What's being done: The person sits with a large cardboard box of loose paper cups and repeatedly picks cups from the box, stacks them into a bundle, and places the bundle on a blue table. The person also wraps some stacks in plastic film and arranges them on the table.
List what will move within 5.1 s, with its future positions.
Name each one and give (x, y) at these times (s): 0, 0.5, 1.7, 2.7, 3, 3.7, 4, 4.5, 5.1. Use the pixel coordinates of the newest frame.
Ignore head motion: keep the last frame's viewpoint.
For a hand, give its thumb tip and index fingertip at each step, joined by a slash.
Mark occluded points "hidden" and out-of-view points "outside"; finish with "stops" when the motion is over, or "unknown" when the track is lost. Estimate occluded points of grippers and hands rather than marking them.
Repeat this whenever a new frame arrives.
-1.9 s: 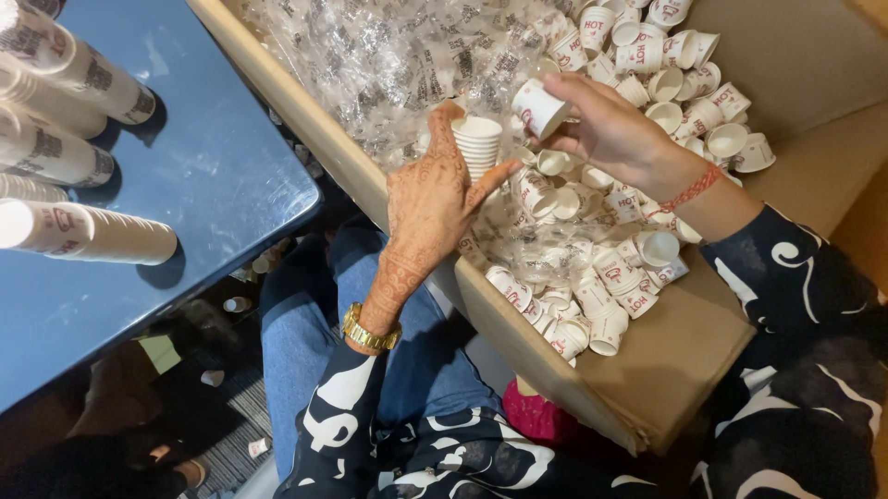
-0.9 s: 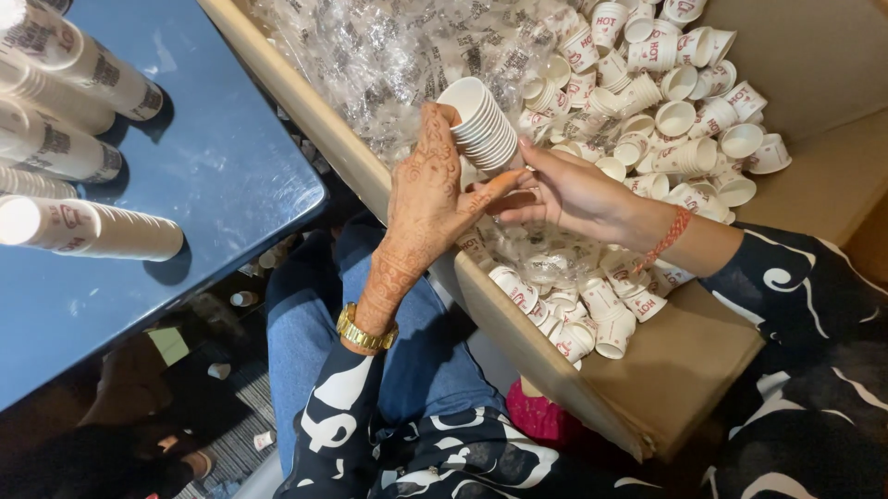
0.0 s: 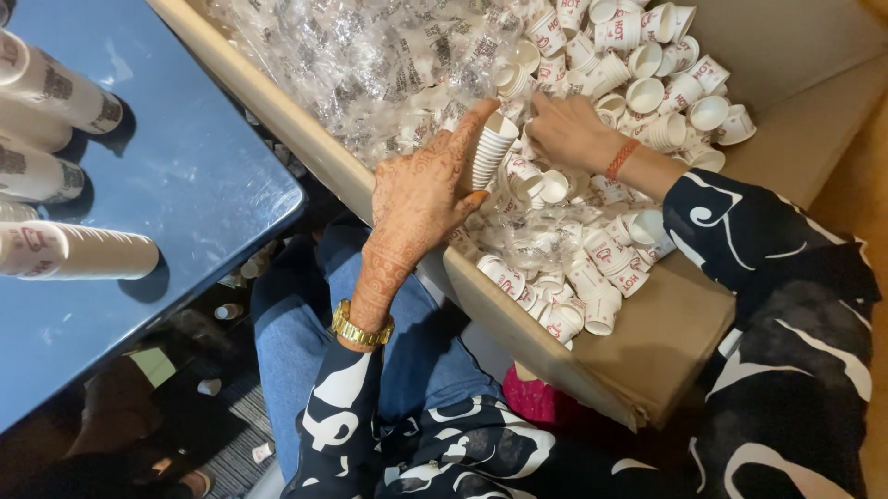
stack of nested paper cups: (490, 150) (488, 157) (489, 158) (481, 152) (480, 156) (485, 158) (479, 147) (463, 142) (468, 145)
white paper cup: hidden hidden (534, 122) (487, 124) hidden hidden hidden hidden hidden
white paper cup: hidden hidden hidden hidden (510, 162) (493, 133) hidden hidden hidden
white paper cup: hidden hidden hidden (514, 215) (514, 215) (514, 215) (514, 215) (510, 216) (523, 94)
left hand: (485, 198)/(487, 100) (482, 205)/(482, 87) (483, 204)/(483, 106) (480, 201)/(466, 80) (475, 201)/(461, 101) (480, 204)/(464, 111) (476, 199)/(466, 91) (472, 189)/(426, 89) (476, 193)/(429, 92)
right hand: (536, 143)/(548, 138) (513, 139)/(510, 136) (548, 130)/(563, 112) (504, 161)/(479, 83) (523, 184)/(526, 146) (520, 162)/(479, 121) (539, 118)/(521, 92) (515, 240)/(519, 194) (537, 119)/(556, 66)

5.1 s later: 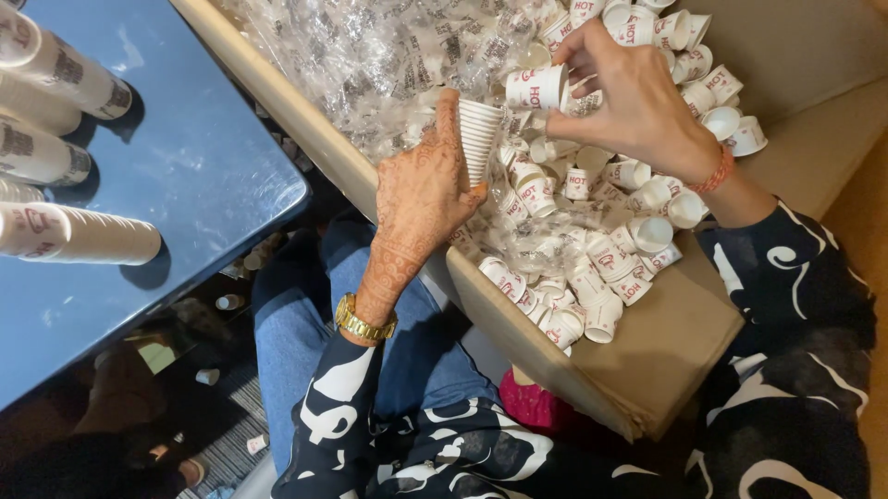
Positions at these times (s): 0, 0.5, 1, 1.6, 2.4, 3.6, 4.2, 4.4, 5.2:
stack of nested paper cups: (477, 140) (483, 142) (490, 150) (493, 149) (493, 150) (481, 136) (485, 147) stops
white paper cup: (537, 89) (559, 79) (527, 88) (540, 79) (568, 65) hidden hidden hidden hidden
white paper cup: hidden hidden hidden hidden hidden hidden (534, 60) (502, 102) hidden
left hand: (483, 189)/(440, 85) (480, 192)/(452, 84) (479, 200)/(470, 96) (483, 204)/(474, 97) (480, 205)/(475, 98) (482, 192)/(466, 79) (480, 197)/(462, 85) (471, 199)/(457, 75) (480, 199)/(475, 95)
right hand: (548, 116)/(570, 63) (551, 102)/(576, 50) (540, 112)/(563, 83) (550, 101)/(572, 60) (557, 80)/(587, 40) (536, 78)/(540, 63) (541, 74)/(550, 72) (514, 116)/(516, 109) (539, 122)/(511, 94)

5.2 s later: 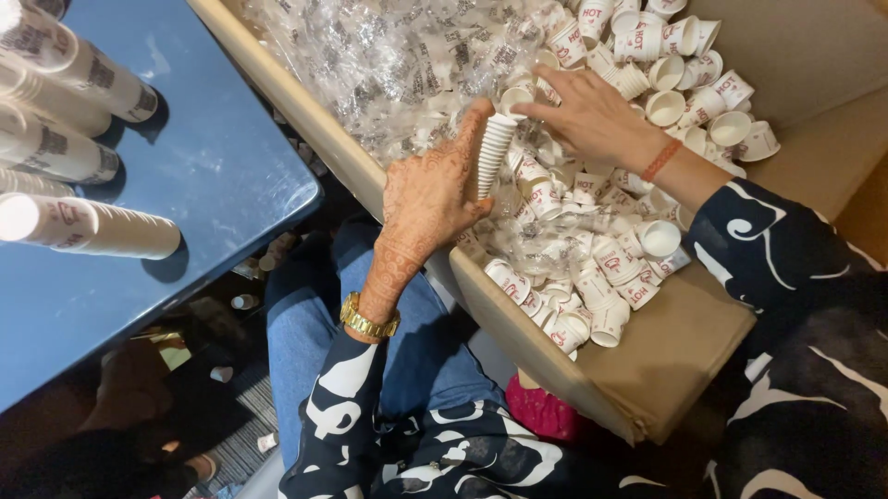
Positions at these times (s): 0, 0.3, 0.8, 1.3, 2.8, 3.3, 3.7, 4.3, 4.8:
white paper cup: hidden (538, 61) (498, 105) hidden hidden hidden hidden hidden hidden
white paper cup: hidden hidden hidden hidden hidden (531, 135) (540, 93) (539, 69) (539, 65)
left hand: (489, 202)/(484, 100) (489, 203)/(484, 100) (483, 204)/(450, 80) (489, 214)/(490, 99) (486, 193)/(445, 78) (489, 196)/(451, 79) (487, 197)/(452, 83) stops
right hand: (548, 126)/(520, 99) (564, 92)/(542, 72) (517, 120)/(513, 118) (543, 91)/(549, 102) (533, 139)/(556, 113) (535, 161)/(546, 119) (539, 113)/(540, 78) (547, 96)/(567, 50) (552, 83)/(560, 50)

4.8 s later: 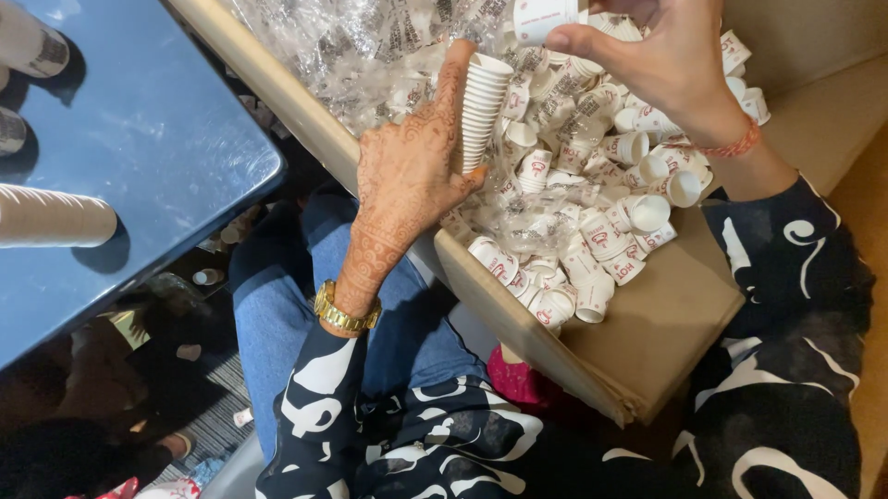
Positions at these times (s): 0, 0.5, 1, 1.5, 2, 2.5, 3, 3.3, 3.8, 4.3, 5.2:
stack of nested paper cups: (481, 112) (484, 125) (488, 118) (271, 109) (101, 159) (87, 165) stops
white paper cup: (548, 17) (529, 54) (503, 80) hidden hidden hidden hidden hidden hidden hidden hidden
white paper cup: hidden hidden hidden hidden hidden (540, 124) (489, 99) (376, 114) outside outside hidden
left hand: (480, 169)/(456, 37) (479, 179)/(471, 41) (480, 178)/(475, 30) (252, 123)/(255, 88) (50, 185)/(111, 135) (299, 174)/(303, 165) (510, 155)/(453, 67) (403, 130)/(352, 79) outside (27, 180)/outside (488, 259)/(473, 230)
right hand: (562, 39)/outside (541, 60)/(550, 10) (525, 89)/(507, 71) (497, 83)/(496, 17) (486, 96)/(477, 27) (547, 166)/(551, 129) (495, 125)/(503, 42) (466, 161)/(456, 64) (481, 131)/(461, 64) (492, 131)/(467, 66) (571, 81)/(557, 38)

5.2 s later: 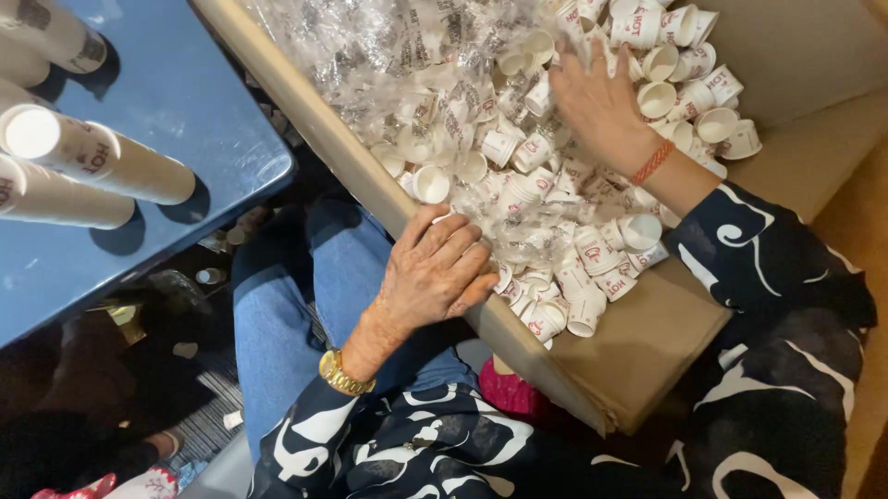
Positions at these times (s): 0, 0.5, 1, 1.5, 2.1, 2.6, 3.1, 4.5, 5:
white paper cup: hidden hidden hidden (446, 210) (462, 234) (30, 143) (33, 131) hidden hidden
white paper cup: hidden hidden hidden hidden (480, 209) (468, 204) (462, 196) hidden hidden
clear plastic sleeve: hidden hidden hidden hidden hidden hidden hidden (507, 24) (419, 207)
left hand: (496, 275)/(484, 246) (483, 263)/(480, 251) (481, 259)/(477, 241) (458, 241)/(404, 182) (479, 267)/(424, 192) (101, 134)/outside (106, 143)/outside (506, 296)/(495, 246) (351, 292)/(269, 248)
right hand: (576, 115)/(565, 76) (534, 168)/(532, 134) (538, 180)/(524, 153) (469, 219)/(444, 172) (473, 218)/(454, 167) (460, 203)/(447, 171) (463, 197)/(437, 159) (526, 91)/(525, 69) (491, 240)/(479, 228)

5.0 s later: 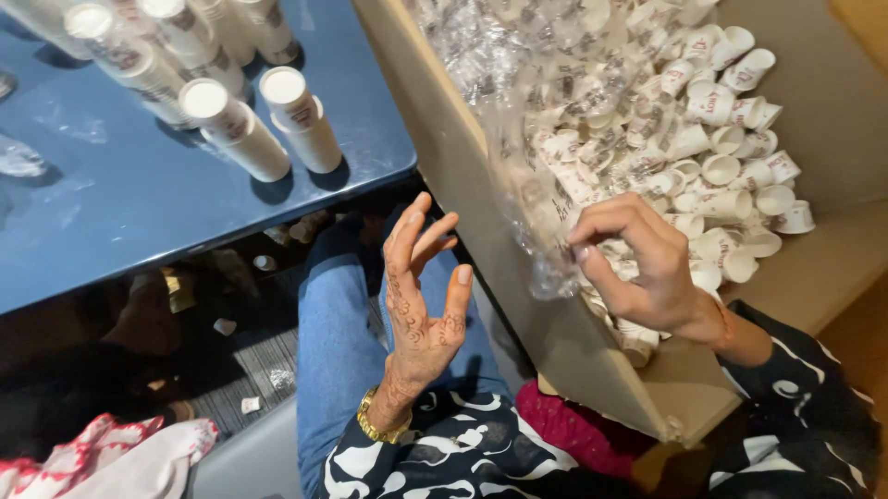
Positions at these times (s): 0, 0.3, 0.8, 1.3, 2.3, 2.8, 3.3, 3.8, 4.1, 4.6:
stack of nested paper cups: (302, 122) (302, 122) (302, 122) (302, 122) (302, 122) (302, 122) (302, 122) (306, 152) (304, 153) (293, 138)
clear plastic sleeve: (530, 208) (465, 322) (329, 301) (329, 274) (262, 136) (319, 92) (311, 88) (299, 109) (294, 127) (288, 130)
left hand: (466, 265)/(418, 212) (393, 280)/(390, 250) (257, 301)/(262, 286) (280, 286)/(272, 297) (260, 224)/(240, 195) (254, 172)/(241, 147) (252, 170)/(257, 156) (278, 199)/(269, 202) (285, 210)/(275, 191) (316, 172)/(255, 156)
right hand: (587, 246)/(582, 233) (515, 328)/(512, 326) (306, 198)/(295, 214) (286, 257)/(284, 265) (287, 140)/(288, 152) (302, 106)/(296, 82) (306, 117)/(296, 104) (327, 152)/(335, 140) (341, 155)/(346, 148) (342, 151)/(333, 129)

